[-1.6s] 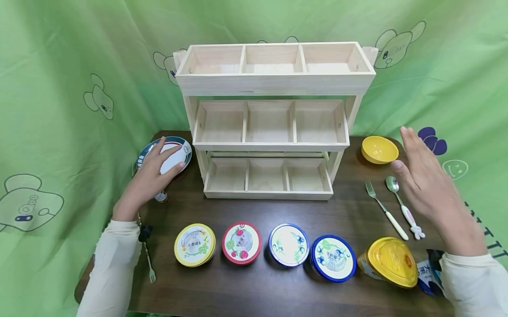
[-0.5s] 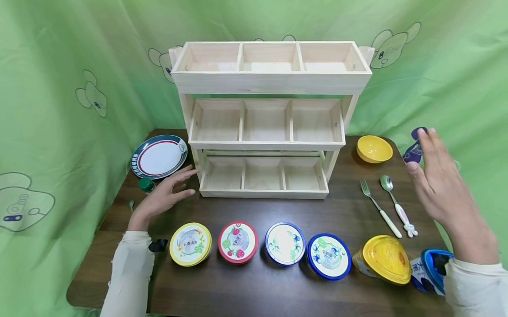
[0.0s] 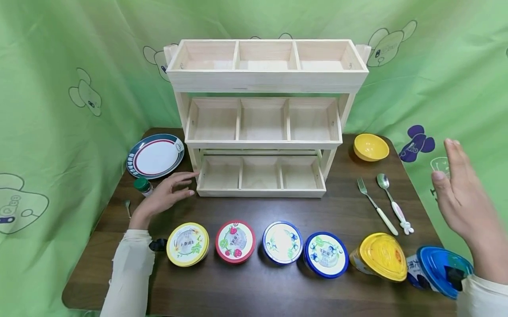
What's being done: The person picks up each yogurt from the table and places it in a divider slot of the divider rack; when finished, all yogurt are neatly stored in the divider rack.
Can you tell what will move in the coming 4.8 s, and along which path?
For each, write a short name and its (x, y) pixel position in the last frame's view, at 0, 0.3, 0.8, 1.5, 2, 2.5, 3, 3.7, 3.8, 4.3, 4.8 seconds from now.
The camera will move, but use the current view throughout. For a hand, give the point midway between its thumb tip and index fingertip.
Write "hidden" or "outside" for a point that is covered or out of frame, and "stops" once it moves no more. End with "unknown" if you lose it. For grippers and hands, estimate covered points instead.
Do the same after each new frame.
yogurt cup with blue triangular lid: (438, 270) (438, 270) (438, 270) (438, 270) (438, 270) (438, 270) (440, 266) (441, 266) (442, 266) (451, 260) (460, 247)
left hand: (197, 183) (198, 185) (201, 189) stops
right hand: (451, 153) (457, 165) (476, 181) (476, 221) (491, 252) (491, 271) (471, 277) (472, 277) (473, 277) (486, 269) (495, 254)

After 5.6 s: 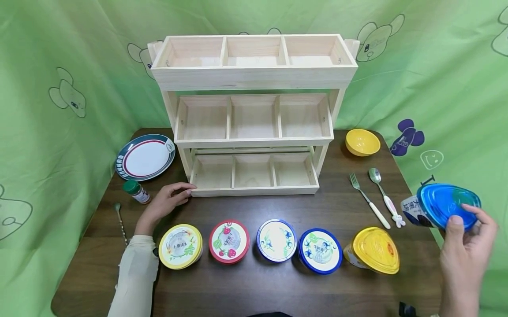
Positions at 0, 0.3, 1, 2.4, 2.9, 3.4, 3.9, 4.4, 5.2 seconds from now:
yogurt cup with blue triangular lid: (443, 207) (432, 196) (417, 178) (384, 143) (371, 134) (364, 127) (357, 120) (341, 115) (315, 113)
right hand: (472, 210) (464, 199) (444, 178) (407, 139) (392, 130) (385, 124) (377, 117) (362, 111) (331, 110)

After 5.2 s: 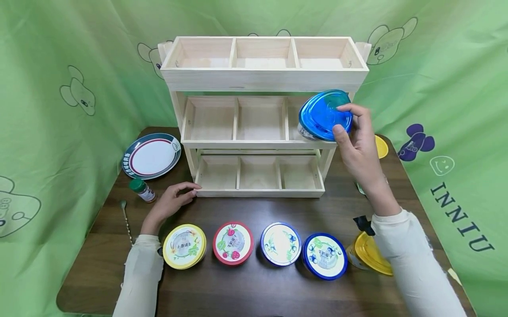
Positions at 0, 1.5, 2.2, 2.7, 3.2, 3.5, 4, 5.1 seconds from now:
yogurt cup with blue triangular lid: (325, 116) (286, 113) (270, 112) (262, 110) (245, 108) (233, 110) (222, 109) (213, 117)
right hand: (341, 114) (301, 112) (285, 108) (277, 108) (259, 106) (246, 109) (233, 108) (222, 116)

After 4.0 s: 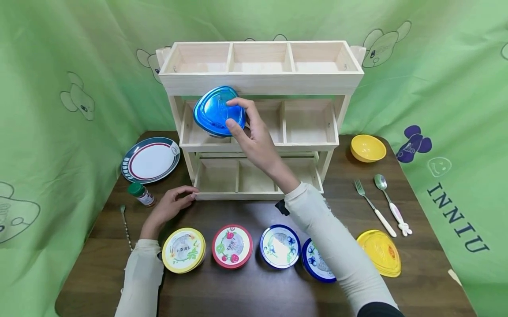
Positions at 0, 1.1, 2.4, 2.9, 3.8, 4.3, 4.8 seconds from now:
yogurt cup with blue triangular lid: (220, 113) (211, 120) (205, 123) stops
right hand: (230, 111) (220, 119) (258, 111) (282, 113) (333, 129) (363, 144) (382, 163)

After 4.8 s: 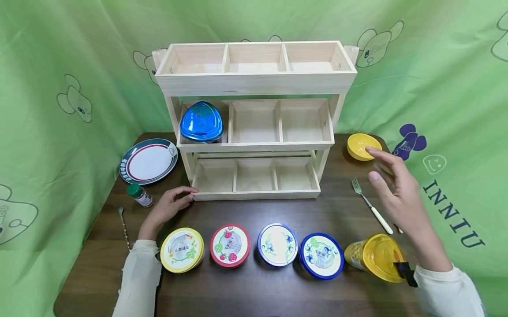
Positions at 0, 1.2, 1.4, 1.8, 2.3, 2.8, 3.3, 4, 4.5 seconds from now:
yogurt cup with yellow triangular lid: (378, 258) (378, 258) (378, 258) (378, 258) (378, 258) (378, 258) (378, 258) (373, 250) (372, 248)
right hand: (376, 161) (408, 175) (412, 184) (414, 199) (410, 216) (402, 234) (388, 243) (386, 246) (385, 246)

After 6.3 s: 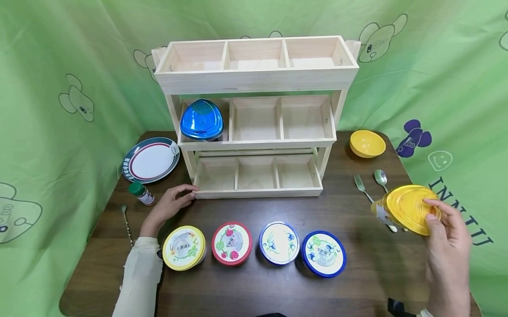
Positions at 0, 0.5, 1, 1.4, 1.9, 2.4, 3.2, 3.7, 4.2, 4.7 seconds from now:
yogurt cup with yellow triangular lid: (409, 210) (408, 196) (409, 182) (410, 172) (400, 154) (387, 140) (359, 126) (340, 121) (325, 119) (303, 118)
right hand: (434, 208) (435, 192) (436, 178) (438, 168) (427, 148) (412, 135) (379, 118) (363, 113) (344, 113) (318, 113)

